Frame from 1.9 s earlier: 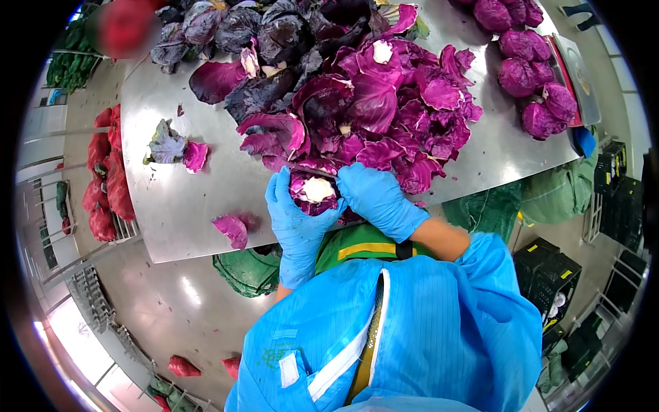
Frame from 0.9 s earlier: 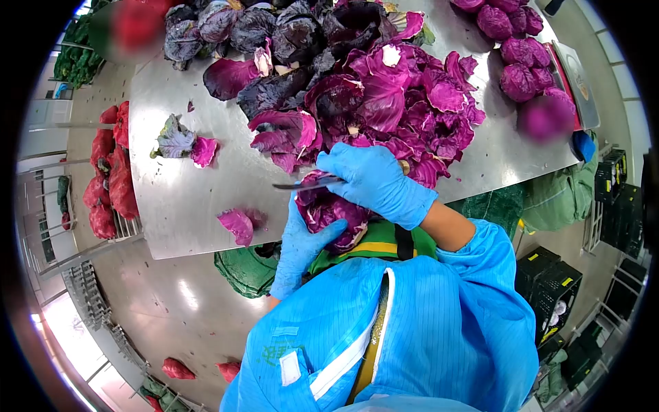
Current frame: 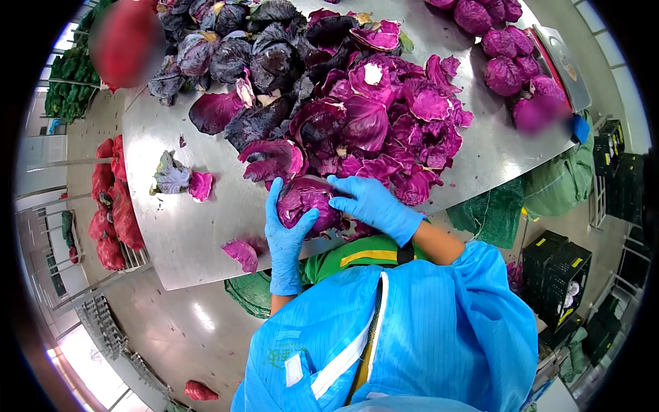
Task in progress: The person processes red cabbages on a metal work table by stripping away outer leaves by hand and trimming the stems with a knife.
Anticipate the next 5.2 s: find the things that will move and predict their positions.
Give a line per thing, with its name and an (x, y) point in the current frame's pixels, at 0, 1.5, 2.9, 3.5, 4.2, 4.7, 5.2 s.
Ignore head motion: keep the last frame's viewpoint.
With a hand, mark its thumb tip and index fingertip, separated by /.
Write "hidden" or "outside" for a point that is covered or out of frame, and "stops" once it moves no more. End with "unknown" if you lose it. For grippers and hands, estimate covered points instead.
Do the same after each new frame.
red cabbage head: (308, 204) (299, 207) (295, 216) (292, 220) (291, 214) (282, 222) (289, 216)
curved knife: (335, 192) hidden (323, 211) hidden hidden hidden (312, 208)
left hand: (319, 212)/(279, 181) (308, 207)/(276, 185) (305, 220)/(263, 208) (305, 227)/(261, 211) (306, 215)/(262, 203) (275, 234)/(256, 222) (288, 218)/(261, 214)
right hand: (332, 204)/(329, 176) (321, 183)/(318, 172) (320, 219)/(312, 186) (301, 221)/(301, 195) (307, 192)/(308, 181) (363, 149)/(364, 133) (312, 228)/(301, 190)

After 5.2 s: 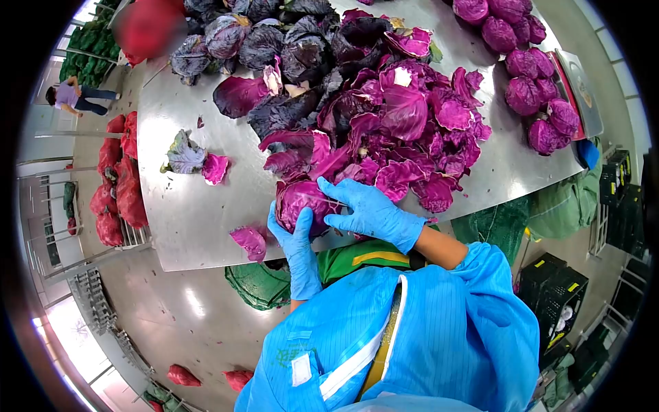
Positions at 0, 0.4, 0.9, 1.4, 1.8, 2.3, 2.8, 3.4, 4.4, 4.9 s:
red cabbage head: (306, 207) (285, 213) (312, 201) (314, 202) (308, 205) (311, 202) (311, 206) (313, 200) (323, 203) (316, 206)
curved knife: (332, 202) (399, 151) (363, 166) (326, 183) (342, 168) (327, 188) (326, 196) (326, 207) (335, 167) (324, 180)
left hand: (305, 209)/(276, 204) (260, 223)/(270, 204) (333, 225)/(280, 173) (335, 218)/(281, 186) (334, 226)/(273, 187) (335, 222)/(275, 186) (331, 228)/(278, 191) (336, 217)/(289, 182) (338, 230)/(301, 182) (333, 219)/(294, 187)
right hand: (329, 222)/(322, 182) (380, 174)/(387, 148) (327, 212)/(319, 166) (334, 196)/(330, 178) (337, 183)/(340, 139) (326, 203)/(330, 175) (337, 168)/(339, 122) (339, 195)/(341, 182) (356, 149)/(364, 147) (326, 215)/(314, 180)

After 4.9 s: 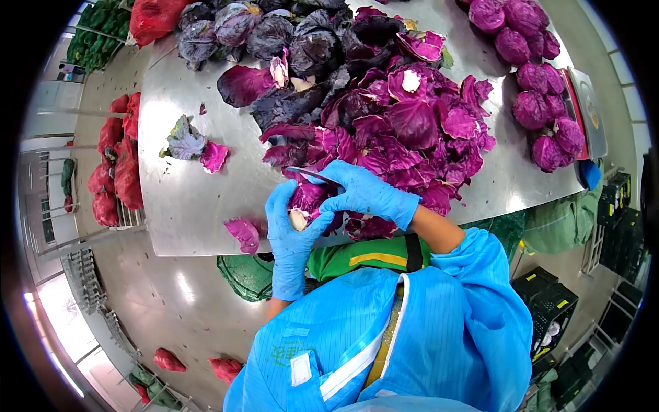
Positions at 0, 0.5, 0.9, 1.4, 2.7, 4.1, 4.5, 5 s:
red cabbage head: (313, 204) (314, 208) (313, 205) (324, 209) (321, 215) (320, 210) (306, 207) (317, 205)
curved knife: (322, 178) (334, 172) (340, 183) (337, 189) (374, 182) hidden (330, 167) (342, 188)
left hand: (328, 218)/(292, 183) (262, 209)/(261, 195) (328, 223)/(284, 192) (342, 224)/(296, 188) (343, 239)/(288, 196) (333, 223)/(289, 191) (331, 230)/(278, 186) (335, 228)/(288, 183)
right hand: (322, 214)/(312, 178) (324, 198)/(321, 174) (333, 211)/(329, 173) (338, 202)/(326, 169) (384, 190)/(393, 187) (402, 151)/(399, 141) (323, 192)/(319, 170) (334, 212)/(338, 173)

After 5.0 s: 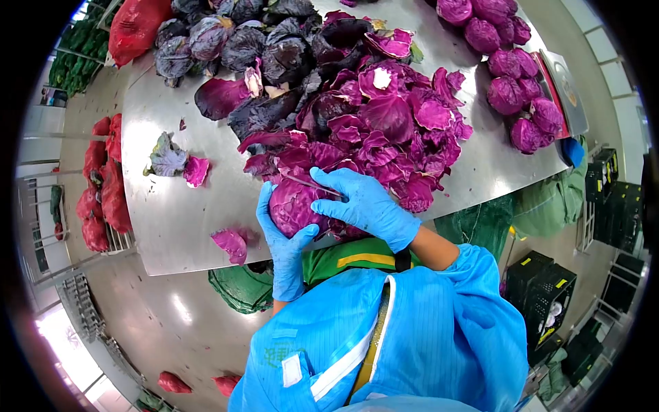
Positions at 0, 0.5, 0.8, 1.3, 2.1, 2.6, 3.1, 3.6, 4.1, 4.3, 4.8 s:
red cabbage head: (299, 207) (284, 205) (302, 211) (301, 203) (299, 212) (299, 224) (301, 215) (291, 218) (282, 215) (281, 213) (272, 216)
curved knife: (321, 188) (391, 197) (360, 205) (315, 215) (327, 179) (321, 189) (319, 194) (312, 187) (315, 186) (304, 202) (342, 152)
left hand: (318, 229)/(268, 188) (267, 218)/(268, 193) (311, 234)/(275, 180) (324, 228)/(281, 180) (320, 224)/(281, 195) (299, 232)/(277, 209) (321, 233)/(268, 212) (307, 237)/(258, 213) (279, 231)/(253, 212) (293, 230)/(251, 211) (243, 244)/(260, 213)
right hand: (315, 212)/(316, 174) (386, 225)/(376, 220) (344, 213)/(340, 164) (318, 208)/(313, 177) (316, 198)/(324, 194) (319, 217)/(315, 196) (327, 209)/(328, 196) (309, 213)/(310, 193) (318, 202)/(323, 161) (300, 220)/(302, 184) (348, 164)/(355, 140)

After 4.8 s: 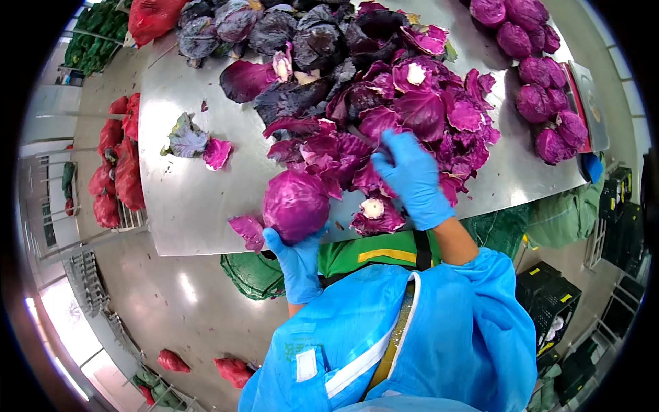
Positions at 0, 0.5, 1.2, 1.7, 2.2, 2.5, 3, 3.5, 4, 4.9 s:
red cabbage head: (295, 205) (307, 207) (322, 212) (337, 213) (334, 214) (338, 227) (346, 240) (340, 242) (301, 236) (275, 205)
curved knife: (373, 145) (394, 185) (344, 181) (339, 190) (359, 180) (330, 194) (337, 201) (346, 178) (319, 165) (324, 155)
left hand: (264, 232)/(282, 201) (319, 238)/(273, 190) (343, 231)/(293, 194) (361, 229)/(309, 190) (355, 228)/(304, 196) (333, 239)/(321, 199) (338, 241)/(340, 210) (296, 217)/(351, 206) (294, 210)/(338, 209) (237, 219)/(277, 191)
right hand: (378, 158)/(387, 134) (375, 199)/(362, 201) (344, 212)/(346, 183) (333, 209)/(338, 176) (353, 199)/(356, 172) (348, 234)/(334, 185) (358, 235)/(349, 212) (348, 206)/(336, 196) (326, 177)/(332, 136) (333, 184)/(340, 152)

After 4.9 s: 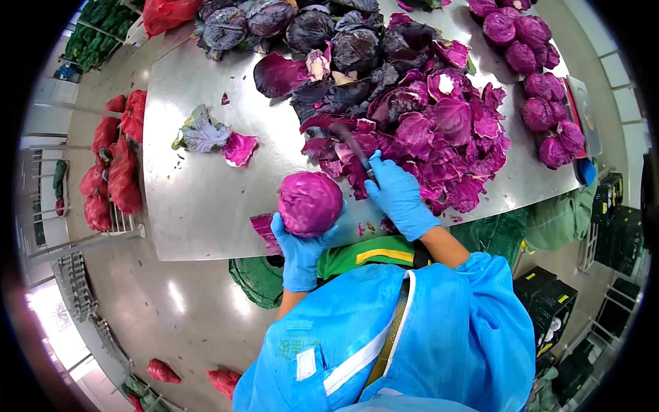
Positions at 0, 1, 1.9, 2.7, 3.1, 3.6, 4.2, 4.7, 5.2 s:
red cabbage head: (310, 203) (329, 201) (328, 199) (321, 222) (327, 207) (336, 211) (327, 201) stops
curved knife: (359, 154) (340, 190) hidden (396, 100) (343, 169) (341, 144) (336, 172) (336, 196) (332, 197)
curled purple cabbage leaf: hidden hidden hidden (383, 124) (408, 119) stops
small magenta cabbage leaf: hidden hidden hidden hidden hidden (343, 170) (307, 155) stops
left hand: (269, 216)/(310, 189) (351, 218)/(300, 183) (352, 213)/(296, 185) (332, 229)/(298, 200) (336, 213)/(302, 186) (349, 221)/(309, 192) (338, 209)/(297, 186) (348, 208)/(308, 180) (345, 206)/(300, 183)
right hand: (368, 183)/(376, 152) (354, 204)/(364, 203) (354, 193)/(360, 191) (384, 128)/(392, 114) (341, 201)/(340, 178) (345, 167)/(344, 154) (338, 206)/(350, 177) (350, 202)/(336, 165) (345, 198)/(332, 161)

